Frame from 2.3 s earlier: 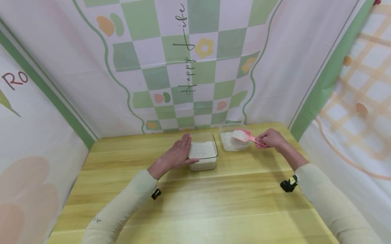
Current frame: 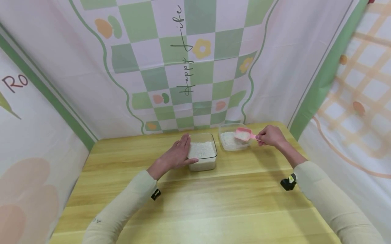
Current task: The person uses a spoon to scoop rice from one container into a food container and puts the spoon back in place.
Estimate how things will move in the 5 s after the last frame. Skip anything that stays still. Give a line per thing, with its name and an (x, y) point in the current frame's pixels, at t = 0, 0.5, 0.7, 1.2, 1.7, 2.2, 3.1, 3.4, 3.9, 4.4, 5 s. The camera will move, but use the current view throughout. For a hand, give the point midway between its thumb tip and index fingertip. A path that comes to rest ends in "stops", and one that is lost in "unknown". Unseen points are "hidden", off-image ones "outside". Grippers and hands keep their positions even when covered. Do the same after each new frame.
pink plastic scoop: (247, 135) (247, 135) (247, 135) (248, 135) (248, 135) (247, 135) (246, 134) (246, 132) (236, 130) (219, 134) (207, 139)
right hand: (265, 139) (266, 138) (266, 138) (266, 138) (266, 137) (265, 138) (265, 136) (266, 135) (256, 132) (240, 134) (226, 138)

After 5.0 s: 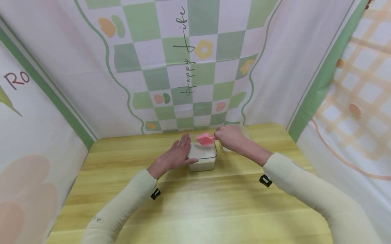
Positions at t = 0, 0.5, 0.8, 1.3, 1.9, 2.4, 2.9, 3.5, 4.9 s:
pink plastic scoop: (207, 139) (198, 143) (198, 145) (200, 148) (202, 148) (203, 146) (207, 146) (213, 141) (226, 139)
right hand: (227, 138) (215, 140) (214, 142) (217, 146) (219, 148) (224, 147) (228, 148) (233, 145) (246, 144)

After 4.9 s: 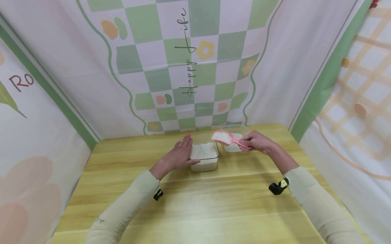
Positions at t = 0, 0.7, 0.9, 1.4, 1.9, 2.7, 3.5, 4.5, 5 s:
pink plastic scoop: (227, 139) (236, 138) (238, 138) (243, 137) stops
right hand: (248, 144) (255, 143) (257, 143) (262, 141) (261, 139) (260, 139) (260, 138) (262, 139) (264, 138)

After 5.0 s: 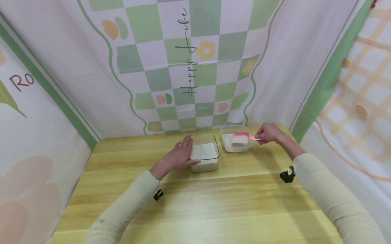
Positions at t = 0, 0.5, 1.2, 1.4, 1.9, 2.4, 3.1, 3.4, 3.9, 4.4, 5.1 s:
pink plastic scoop: (245, 138) (246, 137) (247, 137) (249, 136) (248, 132) (238, 130) (222, 134) (219, 136) (212, 139) (203, 145) (207, 152)
right hand: (264, 139) (266, 138) (266, 137) (268, 136) (267, 133) (258, 132) (242, 134) (238, 136) (233, 139) (216, 147) (221, 149)

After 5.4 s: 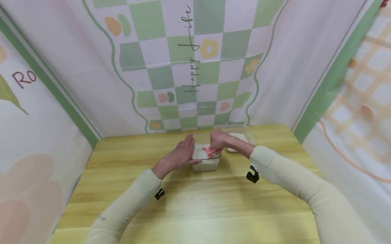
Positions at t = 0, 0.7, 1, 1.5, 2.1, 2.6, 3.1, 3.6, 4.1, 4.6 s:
pink plastic scoop: (208, 151) (207, 150) (208, 150) (210, 149) (212, 147) (215, 146) (219, 142) (227, 139) (235, 137) (242, 136)
right hand: (223, 150) (225, 149) (226, 152) (228, 153) (231, 154) (233, 153) (239, 149) (245, 146) (252, 144) (260, 142)

